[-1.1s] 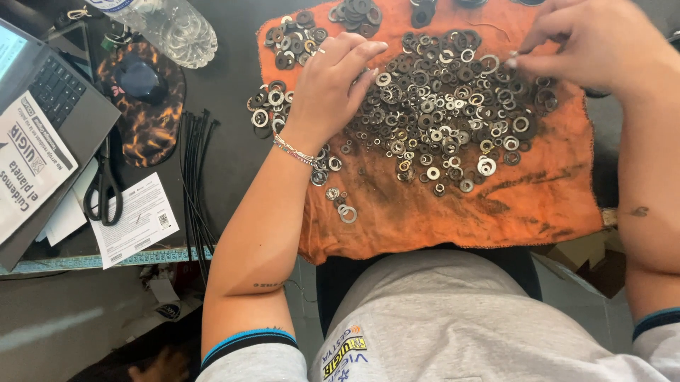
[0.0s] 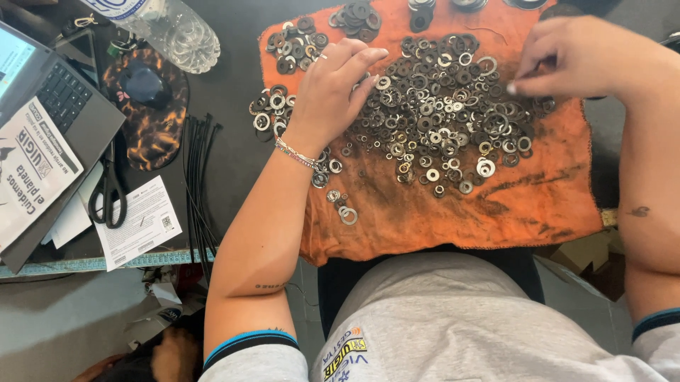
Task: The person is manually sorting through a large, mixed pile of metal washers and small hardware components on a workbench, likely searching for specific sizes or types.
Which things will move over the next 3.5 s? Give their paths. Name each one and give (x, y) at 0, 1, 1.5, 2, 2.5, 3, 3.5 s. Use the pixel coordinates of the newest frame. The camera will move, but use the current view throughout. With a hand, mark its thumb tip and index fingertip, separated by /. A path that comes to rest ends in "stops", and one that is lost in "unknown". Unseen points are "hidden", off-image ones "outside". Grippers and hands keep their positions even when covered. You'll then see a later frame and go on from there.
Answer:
right hand: (515, 92)/(523, 87) (458, 93)/(468, 88) (472, 69)/(481, 65) (470, 74)/(477, 65) (479, 58)/(492, 55) (479, 68)/(489, 61) (485, 68)/(498, 62)

